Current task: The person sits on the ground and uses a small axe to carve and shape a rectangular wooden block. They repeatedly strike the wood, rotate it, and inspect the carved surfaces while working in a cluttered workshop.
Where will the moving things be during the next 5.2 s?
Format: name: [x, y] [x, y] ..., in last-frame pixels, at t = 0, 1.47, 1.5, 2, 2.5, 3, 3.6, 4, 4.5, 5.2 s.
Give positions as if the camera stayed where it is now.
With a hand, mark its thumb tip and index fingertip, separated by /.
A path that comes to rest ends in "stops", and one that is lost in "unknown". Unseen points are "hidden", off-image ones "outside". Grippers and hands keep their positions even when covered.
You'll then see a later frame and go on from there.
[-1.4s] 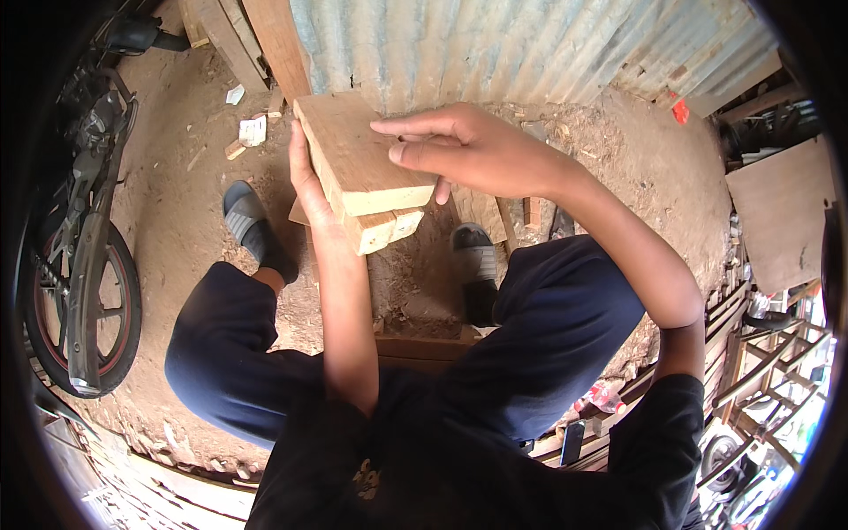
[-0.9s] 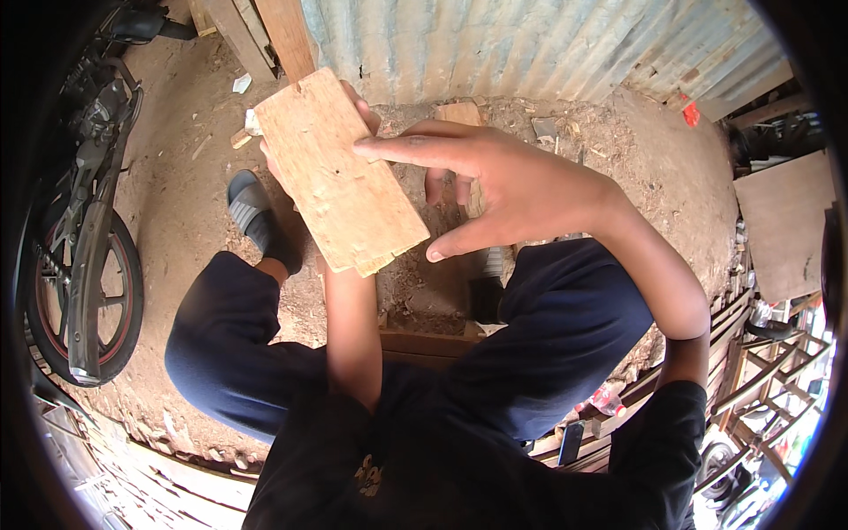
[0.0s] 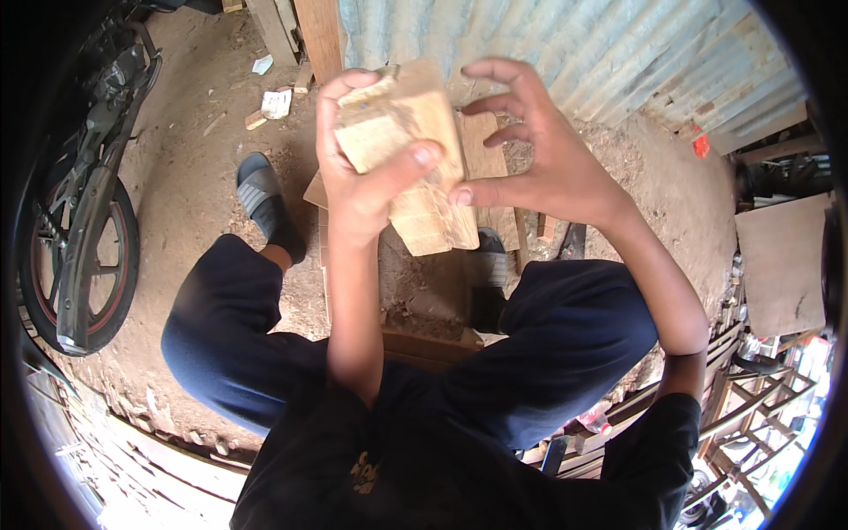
rectangular wooden block: [444, 139] [553, 173] [553, 171] [538, 186] [505, 168] [448, 184] [434, 191] stops
bundle of notched wooden sticks: [401, 172] [472, 182] [473, 180] [459, 178] [416, 175] [333, 246] [333, 261] stops
square wooden board: [317, 191] [317, 191] [317, 191] [317, 191] [317, 191] [317, 191] [360, 182] [411, 168] [471, 173] [483, 177]
left hand: [433, 146]/[370, 73] [537, 184]/[483, 98] [537, 184]/[484, 98] [526, 178]/[469, 85] [484, 146]/[427, 97] [345, 258]/[318, 237] [325, 220]/[358, 174] [377, 208]/[390, 149] [424, 213]/[448, 159] [423, 210]/[457, 161]
right hand: [456, 201]/[461, 68] [519, 207]/[508, 73] [518, 206]/[508, 73] [500, 201]/[496, 64] [478, 184]/[471, 95] [441, 202]/[442, 156] [435, 206]/[436, 168] [437, 205]/[441, 166] [442, 204]/[451, 171] [439, 203]/[449, 171]

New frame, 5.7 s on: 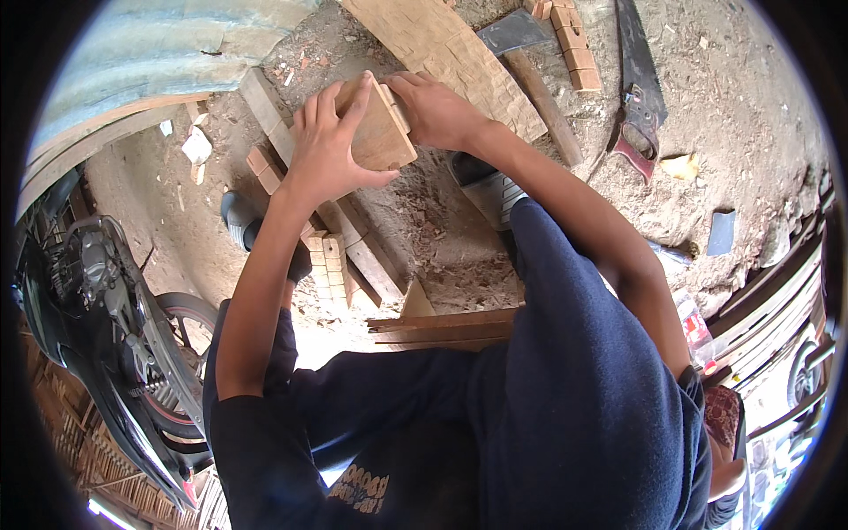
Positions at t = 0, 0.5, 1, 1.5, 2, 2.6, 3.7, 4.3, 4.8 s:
rectangular wooden block: [396, 109] [382, 124] [358, 196] [370, 189] stops
square wooden board: [375, 127] [363, 132] [354, 109] [451, 86] stops
small plastic bag of nails: hidden hidden [616, 229] [616, 229] [609, 220] [605, 219] [599, 218] stops
left hand: [387, 170]/[370, 75] [379, 175]/[355, 82] [378, 153]/[333, 68] [462, 114]/[447, 39] [466, 118]/[454, 49] stops
right hand: [404, 129]/[385, 83] [398, 139]/[372, 94] [362, 223]/[353, 192] [626, 234]/[624, 227] [601, 224]/[603, 224] stops

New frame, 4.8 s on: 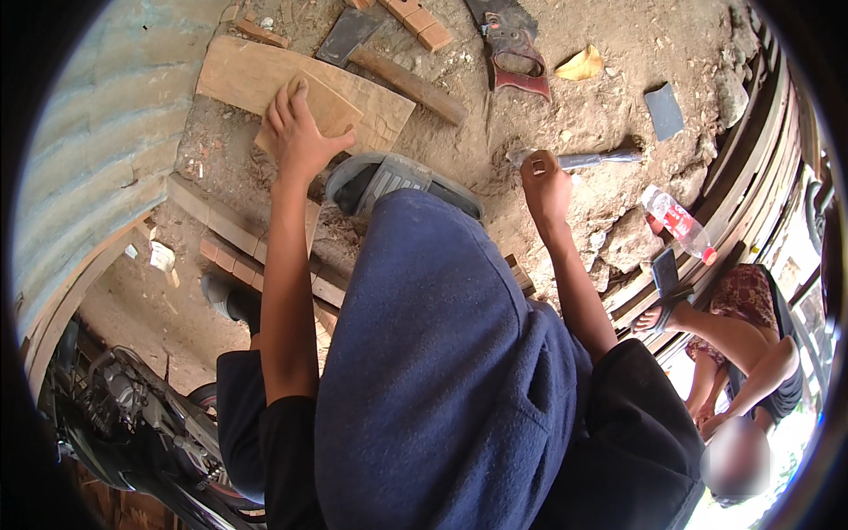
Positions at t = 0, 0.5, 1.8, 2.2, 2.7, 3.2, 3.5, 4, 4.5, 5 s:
small axe with wooden handle: [367, 58] [367, 58] [367, 58] [367, 58] [367, 58] [369, 50] [373, 50] [404, 44] [419, 100] [392, 85]
small plastic bag of nails: [518, 156] [538, 146] stops
left hand: [348, 130]/[303, 80] [359, 130]/[314, 78] [360, 111]/[346, 97] [359, 110]/[350, 102] [355, 107]/[349, 104] [353, 106]/[350, 100] [357, 104]/[351, 97] [358, 106]/[349, 102] [349, 102]/[345, 95] [352, 98]/[347, 94]
right hand: [529, 161]/[532, 161] [544, 157]/[553, 152] [362, 98]/[357, 95] [354, 105]/[354, 99] [393, 65]/[399, 53] [383, 73]/[390, 51] [370, 66]/[378, 62] [407, 87]/[415, 74] [419, 132]/[426, 107] [403, 118]/[409, 91]

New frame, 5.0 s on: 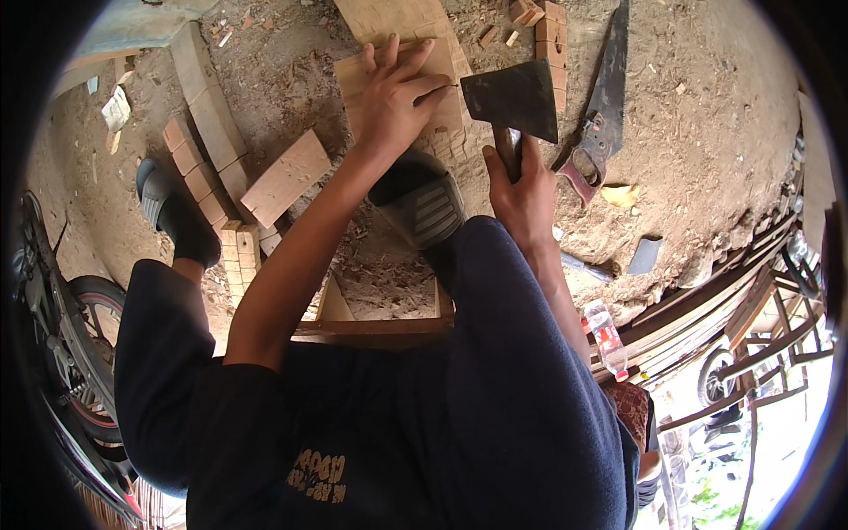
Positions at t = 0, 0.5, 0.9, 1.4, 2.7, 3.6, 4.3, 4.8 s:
small axe with wooden handle: [507, 119] [485, 114] [523, 133] [551, 151] [466, 130] [454, 132] [462, 146] [487, 138]
left hand: [447, 89]/[445, 81] [444, 91]/[445, 82] [454, 113]/[446, 76] [431, 131]/[441, 69] [438, 127]/[447, 65] [437, 134]/[446, 61] [441, 126]/[440, 58] [441, 127]/[439, 56]
right hand: [490, 152]/[510, 132] [480, 145]/[499, 130] [501, 158]/[519, 147] [508, 177]/[526, 161] [476, 143]/[499, 127] [485, 152]/[501, 122] [486, 151]/[503, 118] [494, 145]/[512, 127]

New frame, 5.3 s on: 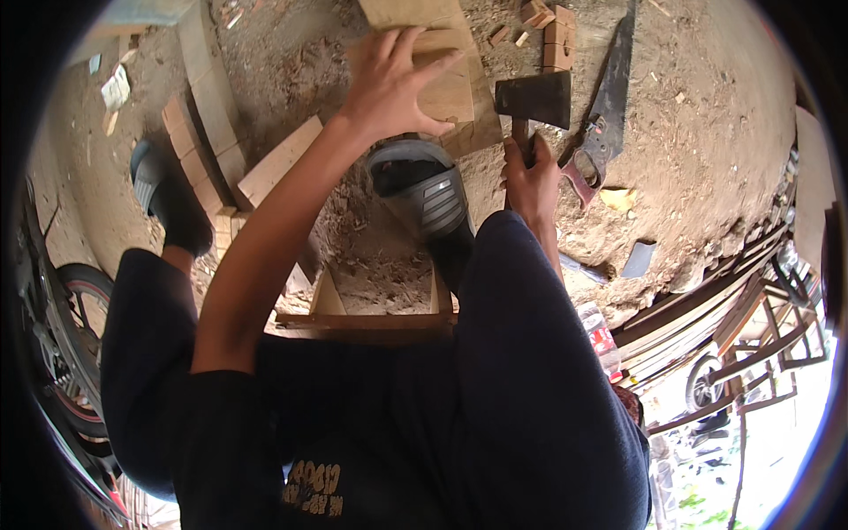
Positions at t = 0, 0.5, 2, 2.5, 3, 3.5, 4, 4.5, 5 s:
square wooden board: [416, 78] [412, 54] [426, 70] [431, 65] [424, 63] [427, 63] [432, 65] [399, 75] [404, 77]
small axe with wooden handle: [527, 117] [560, 127] [483, 92] [504, 87] [499, 87] [494, 98] [497, 89] [537, 112] [558, 110]
left hand: [442, 115]/[460, 50] outside/[449, 12] [460, 109]/[453, 22] [444, 60]/[448, 15] [442, 55]/[450, 17] [439, 52]/[449, 14] [459, 100]/[457, 22] [436, 53]/[426, 19] [382, 5]/[420, 30]
right hand: [509, 142]/[519, 141] [524, 153]/[533, 152] [507, 132]/[525, 114] [511, 122]/[536, 100] [515, 123]/[532, 110] [507, 128]/[524, 109] [508, 125]/[531, 99] [511, 148]/[521, 149] [584, 265]/[584, 257]

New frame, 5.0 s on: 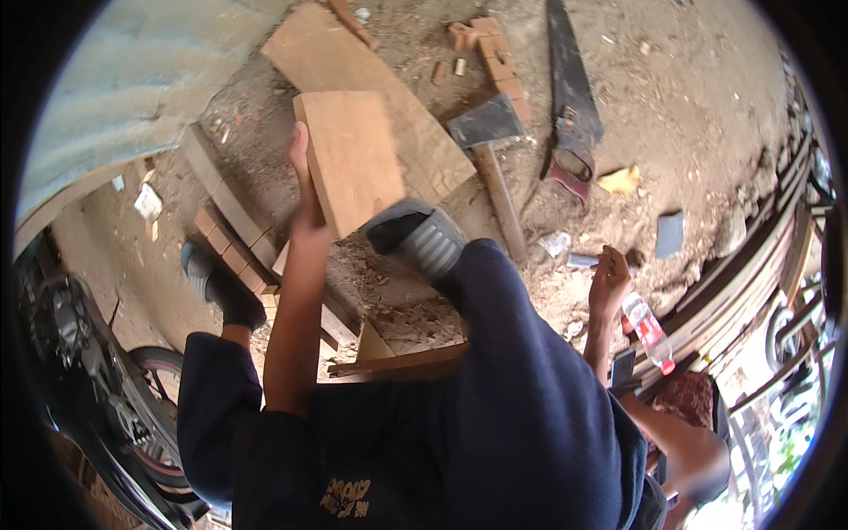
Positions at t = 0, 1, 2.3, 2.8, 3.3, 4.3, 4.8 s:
square wooden board: [350, 159] [369, 153] [367, 126] stops
left hand: [295, 120]/[353, 107] [340, 141]/[315, 157] [412, 134]/[412, 117] [414, 135]/[404, 117] [412, 132]/[408, 124] stops
right hand: [605, 255]/[603, 247] [558, 241]/[564, 235] [462, 161]/[465, 147] [424, 132]/[425, 122] [415, 132]/[418, 121] [481, 179]/[492, 171] [486, 179]/[497, 184]

